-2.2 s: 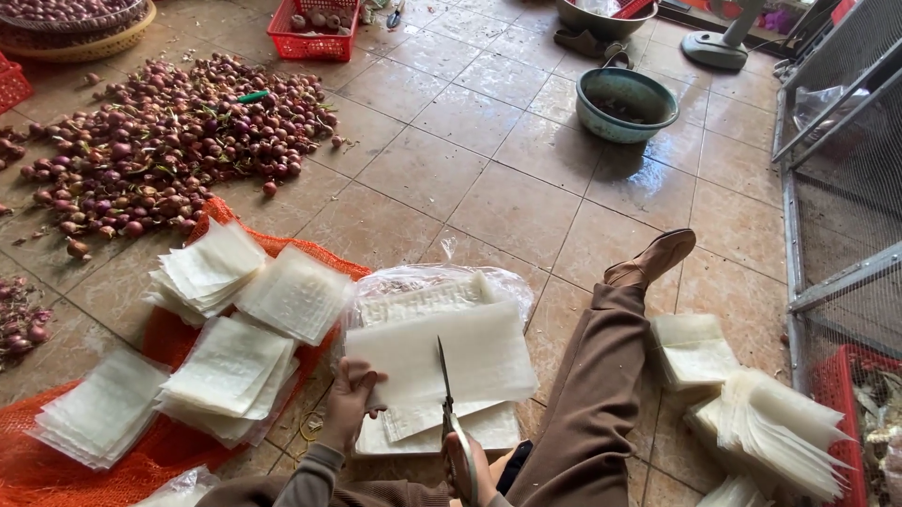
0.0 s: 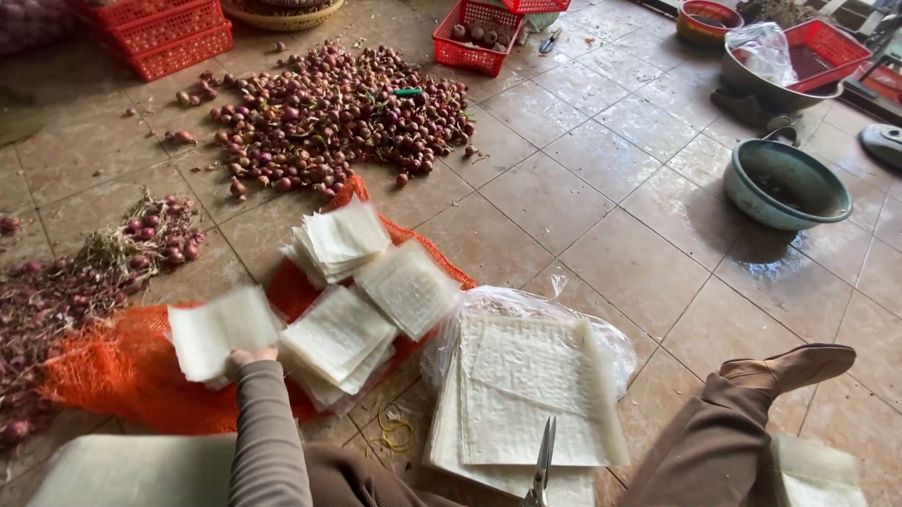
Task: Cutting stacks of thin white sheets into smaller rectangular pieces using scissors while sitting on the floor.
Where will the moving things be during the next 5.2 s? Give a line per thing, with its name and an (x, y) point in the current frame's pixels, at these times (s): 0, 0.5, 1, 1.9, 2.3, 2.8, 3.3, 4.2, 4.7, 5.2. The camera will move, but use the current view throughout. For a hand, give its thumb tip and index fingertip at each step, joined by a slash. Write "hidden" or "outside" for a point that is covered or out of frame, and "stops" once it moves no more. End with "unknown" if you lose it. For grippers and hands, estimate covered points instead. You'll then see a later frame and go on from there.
metal scissors: hidden hidden (545, 466) (581, 449) (584, 450) (585, 449) (584, 452) (582, 454) (580, 468) (564, 487)
small white rectangular sheet: (223, 332) (236, 316) stops
large translucent white sheet: (533, 383) (533, 383) (533, 383) (533, 383) (533, 383) (533, 383) (533, 383) (531, 379) (547, 375) (457, 262)
left hand: (225, 337)/(226, 341) (242, 332)/(241, 340) (505, 349)/(489, 325) (491, 372)/(469, 340) (489, 363)/(473, 341) (481, 397)/(467, 371) (475, 410)/(465, 386) (498, 416)/(480, 407) (488, 391)/(496, 360) (413, 349)/(410, 334)

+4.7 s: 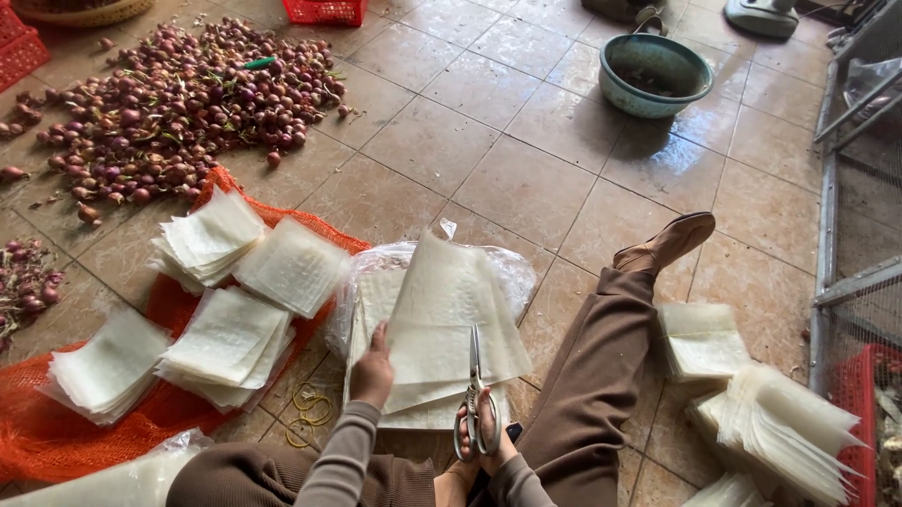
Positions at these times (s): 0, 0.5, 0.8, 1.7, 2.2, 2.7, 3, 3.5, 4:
metal scissors: (475, 393) (466, 414) (431, 422) (439, 390) (446, 382) (452, 382) (457, 389) (443, 370) (452, 337)
large translucent white sheet: (451, 318) (317, 237) (272, 228) (406, 288) (426, 308) (420, 318) (417, 319) (424, 326) (406, 337)
left hand: (380, 351)/(381, 320) (275, 335)/(259, 321) (270, 336)/(231, 316) (345, 361)/(333, 327) (365, 369)/(358, 331) (354, 371)/(349, 333) (354, 371)/(350, 336) (367, 383)/(365, 344) (372, 387)/(370, 355)
right hand: (497, 387)/(460, 415) (485, 426)/(454, 448) (438, 451)/(428, 434) (444, 414)/(427, 420) (451, 391)/(440, 415) (486, 377)/(439, 418) (496, 384)/(450, 426) (458, 368)/(432, 402) (458, 329)/(433, 329)

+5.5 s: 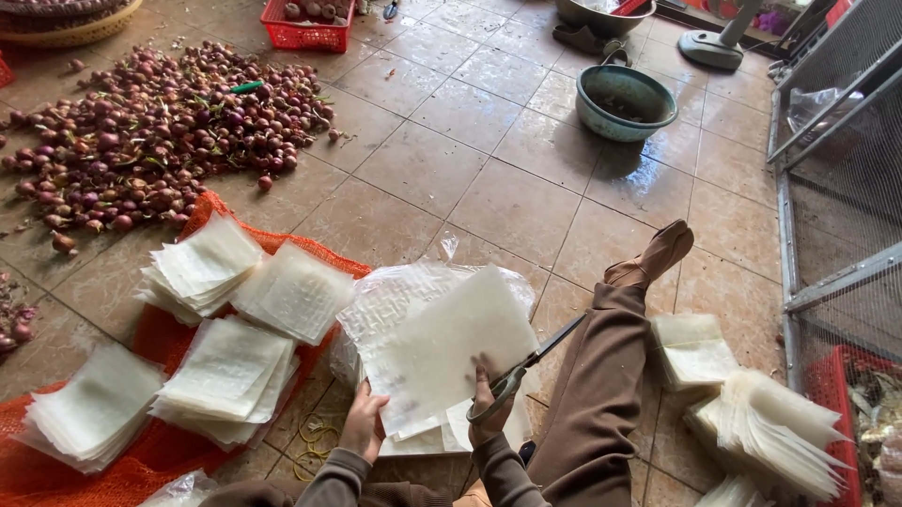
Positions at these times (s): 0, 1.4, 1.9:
metal scissors: (519, 370) (453, 417) (447, 411)
large translucent white sheet: (448, 349) (436, 356) (400, 373)
left hand: (389, 399)/(382, 373) (379, 391)/(373, 356) (381, 399)/(375, 373)
right hand: (477, 370)/(501, 352) (458, 435)/(452, 456) (454, 403)/(441, 439)

